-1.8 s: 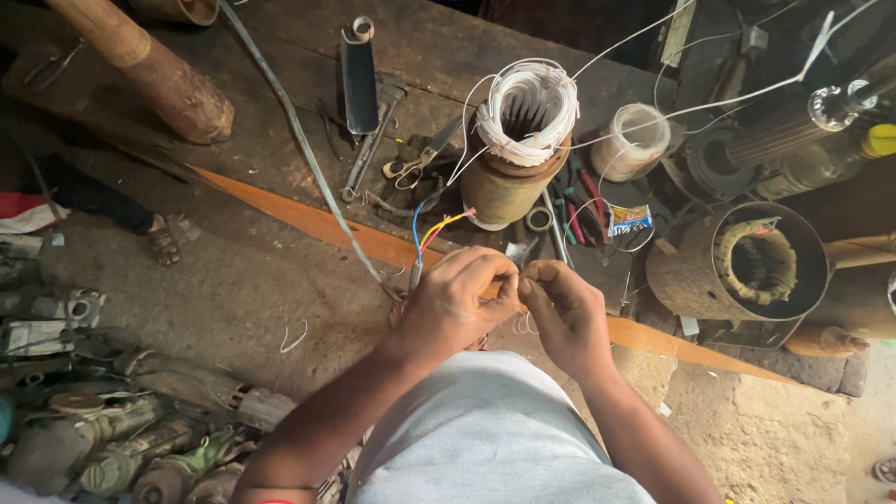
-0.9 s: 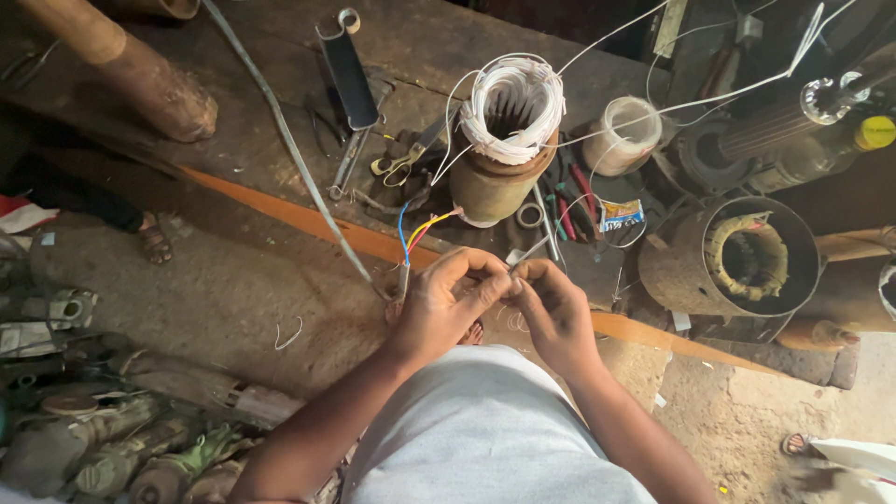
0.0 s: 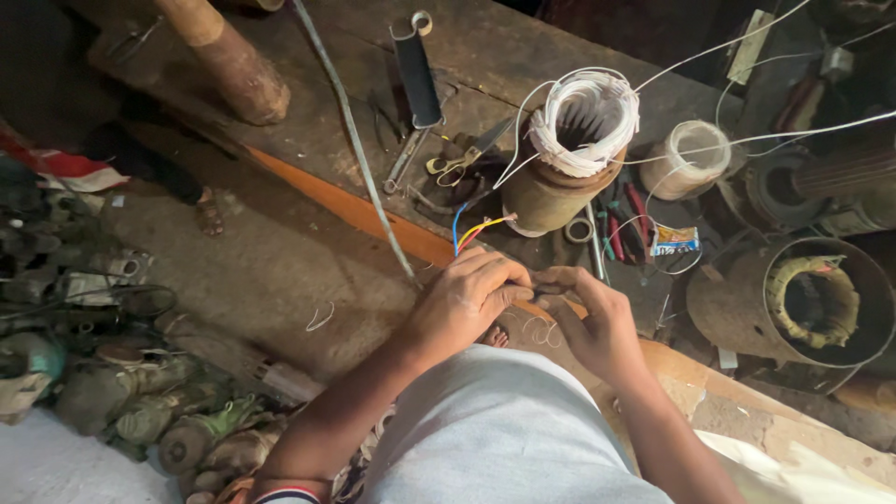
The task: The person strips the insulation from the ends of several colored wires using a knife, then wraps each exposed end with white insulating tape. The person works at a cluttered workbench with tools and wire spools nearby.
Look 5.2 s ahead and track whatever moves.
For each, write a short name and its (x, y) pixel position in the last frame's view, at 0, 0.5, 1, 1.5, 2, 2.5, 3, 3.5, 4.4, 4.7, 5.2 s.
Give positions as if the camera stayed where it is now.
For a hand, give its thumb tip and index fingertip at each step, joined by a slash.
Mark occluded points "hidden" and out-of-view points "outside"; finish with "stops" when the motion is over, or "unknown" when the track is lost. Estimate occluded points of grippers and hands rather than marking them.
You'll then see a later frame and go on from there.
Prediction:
grey cable with blue, yellow and red wire ends: (458, 244) (474, 202) (458, 229) (466, 229) (470, 223) (462, 217) (445, 205) (450, 198) (457, 200) (445, 194) (464, 208)
strip of dark tape with whitish backing: (543, 288) (532, 285) (509, 264) (490, 257) (487, 251) (475, 223) (468, 178) (467, 177) (480, 247) (463, 170) (474, 206)
left hand: (526, 296)/(520, 283) (509, 182)/(514, 163) (451, 236)/(462, 227) (456, 231)/(458, 221) (463, 225)/(469, 207) (464, 222)/(472, 212) (458, 217)/(460, 195) (474, 225)/(469, 200) (466, 215)/(471, 204) (463, 223)/(463, 191) (471, 213)/(490, 215)
right hand: (540, 302)/(543, 274) (537, 286)/(539, 278) (523, 265)/(523, 259) (485, 239)/(483, 241) (487, 229)/(484, 231) (488, 228)/(478, 215) (487, 184)/(490, 170) (488, 182)/(488, 173) (484, 214)/(475, 198) (483, 175)/(472, 154) (486, 225)/(482, 210)

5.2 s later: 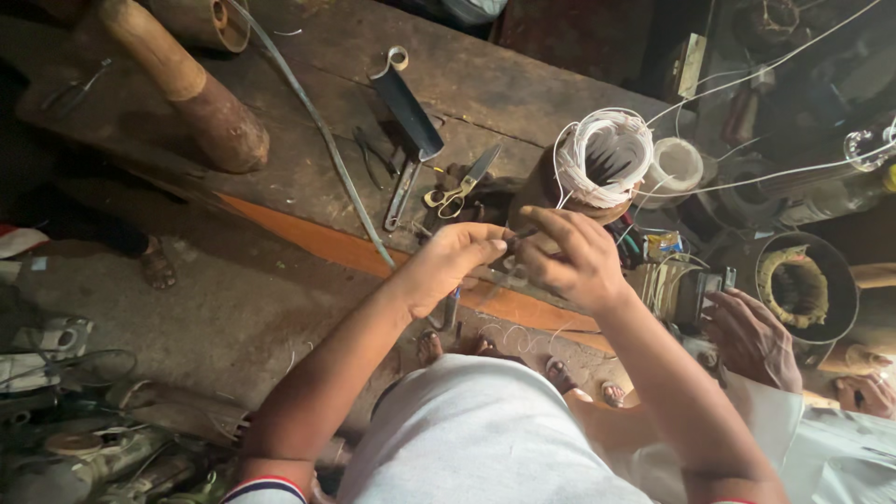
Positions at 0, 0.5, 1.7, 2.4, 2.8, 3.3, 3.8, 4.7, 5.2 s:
strip of dark tape with whitish backing: (511, 244) (501, 214) (496, 223) (540, 311) (489, 203) (520, 248) (503, 222) (522, 284) (481, 207)
left hand: (502, 248)/(517, 248) (500, 252)/(497, 236) (501, 266)/(498, 239) (499, 259)/(500, 253) (509, 264)/(507, 238) (511, 251)/(522, 255) (504, 266)/(499, 249) (502, 264)/(503, 250) (504, 258)/(497, 237)
right hand: (521, 260)/(523, 248) (519, 214)/(515, 195) (494, 211)/(495, 193) (527, 257)/(521, 268) (510, 211)/(497, 191) (534, 253)/(528, 255) (521, 205)/(513, 188) (534, 264)/(528, 263) (507, 205)/(499, 194)

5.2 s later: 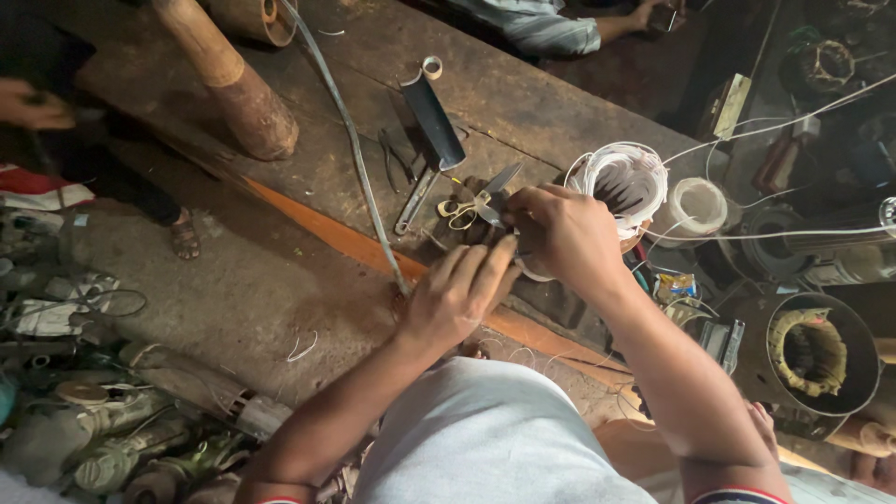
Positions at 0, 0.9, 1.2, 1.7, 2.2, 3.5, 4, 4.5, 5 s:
grey cable with blue, yellow and red wire ends: (493, 253) (498, 254) (492, 257) (499, 262) (500, 255) (504, 263) (512, 267) (509, 263) (504, 260)
strip of dark tape with whitish backing: (491, 214) (509, 216) (494, 203) (517, 305) (502, 206) (532, 273) (528, 235) (540, 279) (516, 208)
left hand: (507, 268)/(503, 246) (505, 268)/(503, 258) (509, 265)/(508, 244) (511, 269)/(516, 259) (512, 264)/(511, 244) (522, 265)/(536, 261) (519, 269)/(517, 256) (523, 270)/(529, 263) (517, 271)/(516, 258)
right hand: (517, 216)/(510, 204) (527, 232)/(526, 210) (517, 215)/(513, 199) (525, 270)/(525, 278) (526, 228)/(515, 200) (540, 278)/(531, 257) (541, 218)/(529, 197) (552, 265)/(545, 245) (551, 237)/(529, 208)

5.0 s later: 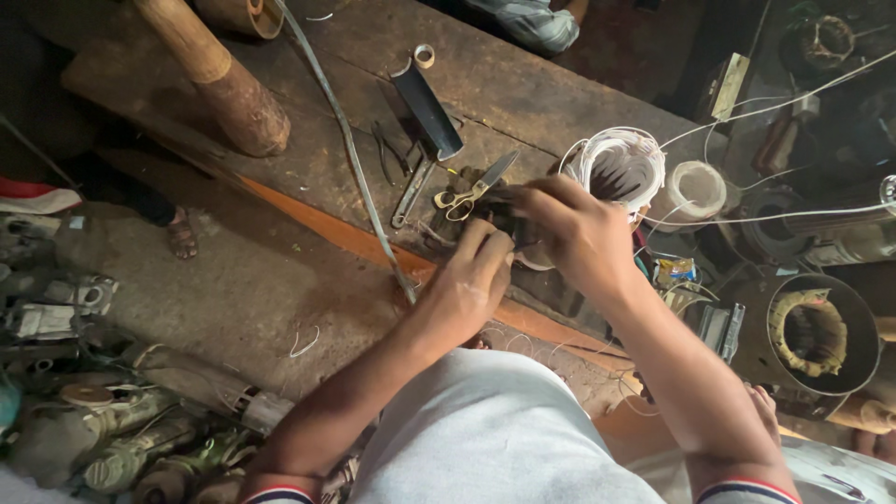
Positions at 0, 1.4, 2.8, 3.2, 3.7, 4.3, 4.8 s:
strip of dark tape with whitish backing: (507, 199) (531, 275) (526, 293) (496, 209) (530, 268) (513, 221) (532, 212)
left hand: (510, 263)/(509, 249) (519, 263)/(513, 253) (516, 252)/(526, 248) (513, 262)/(508, 244) (521, 256)/(532, 248) (519, 256)/(515, 240) (520, 250)/(530, 249)
right hand: (544, 226)/(520, 198) (531, 225)/(518, 189) (537, 263)/(537, 267) (522, 223)/(504, 192) (538, 268)/(536, 252) (525, 227)/(509, 210) (548, 259)/(549, 232)

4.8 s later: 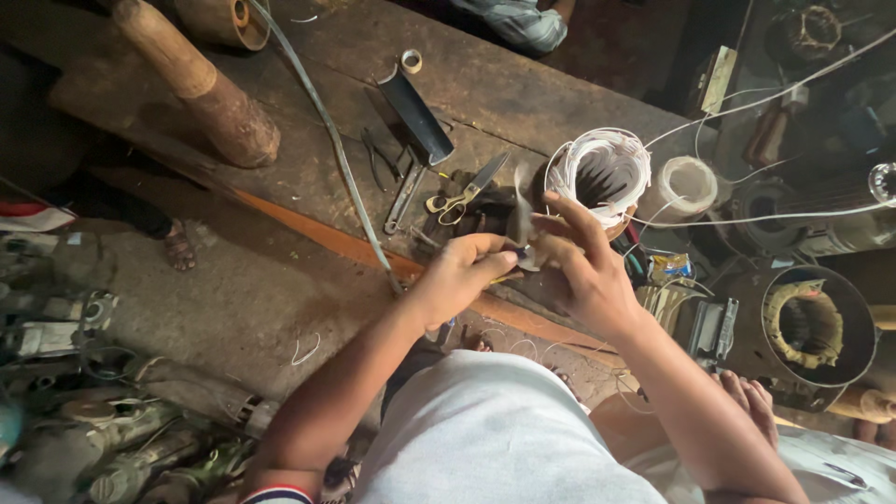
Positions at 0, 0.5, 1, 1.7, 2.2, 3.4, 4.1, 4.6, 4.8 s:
grey cable with blue, yellow and red wire ends: (505, 260) (497, 253) (496, 252) (487, 252) (498, 252) (496, 244) (492, 260) (502, 239) (500, 243)
strip of dark tape with whitish backing: (522, 217) (537, 284) (505, 227) (504, 247) (519, 255) (521, 236) (523, 238) (521, 233) (530, 234)
left hand: (511, 255)/(522, 253) (506, 257)/(504, 250) (512, 259)/(512, 240) (508, 250)/(508, 241) (504, 256)/(511, 244) (507, 256)/(505, 248) (516, 242)/(525, 241) (520, 247)/(511, 239) (517, 247)/(515, 238)
right hand: (540, 264)/(539, 237) (518, 259)/(526, 249) (511, 206)/(506, 199) (531, 303)/(533, 287) (527, 271)/(533, 264) (540, 236)/(528, 222) (545, 259)/(534, 239) (532, 226)/(519, 208) (544, 243)/(532, 219)

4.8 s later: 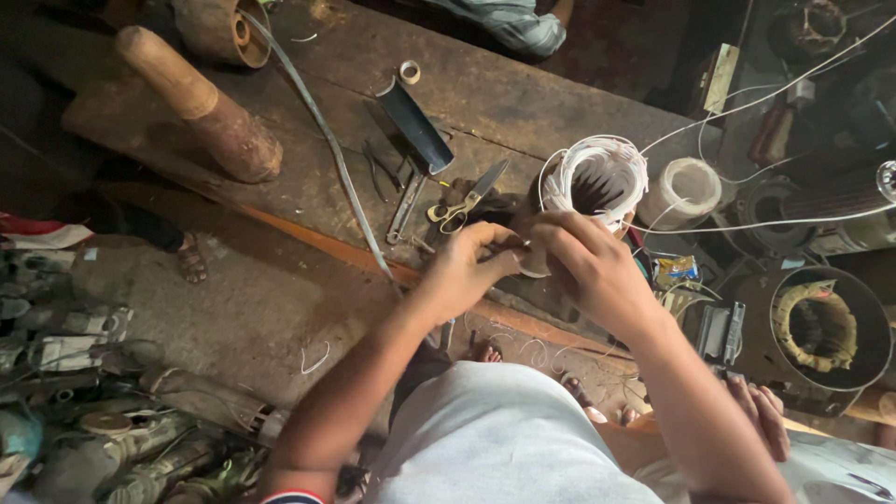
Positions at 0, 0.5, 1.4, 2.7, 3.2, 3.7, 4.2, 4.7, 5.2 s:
grey cable with blue, yellow and red wire ends: (500, 252) (500, 243) (498, 251) (500, 249) (471, 279) (469, 285) (468, 288) stops
black electrical tape roll: (586, 272) (586, 272) (586, 272) (586, 272) (594, 281) (599, 288) (506, 310) (504, 312) (489, 292)
left hand: (517, 255)/(515, 246) (516, 254)/(513, 243) (513, 256)/(511, 244) (521, 236)/(512, 241) (483, 283)/(475, 253) (473, 289)/(469, 276) (488, 315)/(484, 293) (476, 303)/(467, 297) (467, 304)/(464, 273)
right hand: (543, 252)/(529, 229) (539, 239)/(526, 223) (553, 251)/(537, 233) (511, 270)/(506, 288) (571, 282)/(583, 274) (591, 300)/(591, 287) (515, 335)/(518, 330) (501, 344)/(518, 333) (489, 310)/(499, 295)

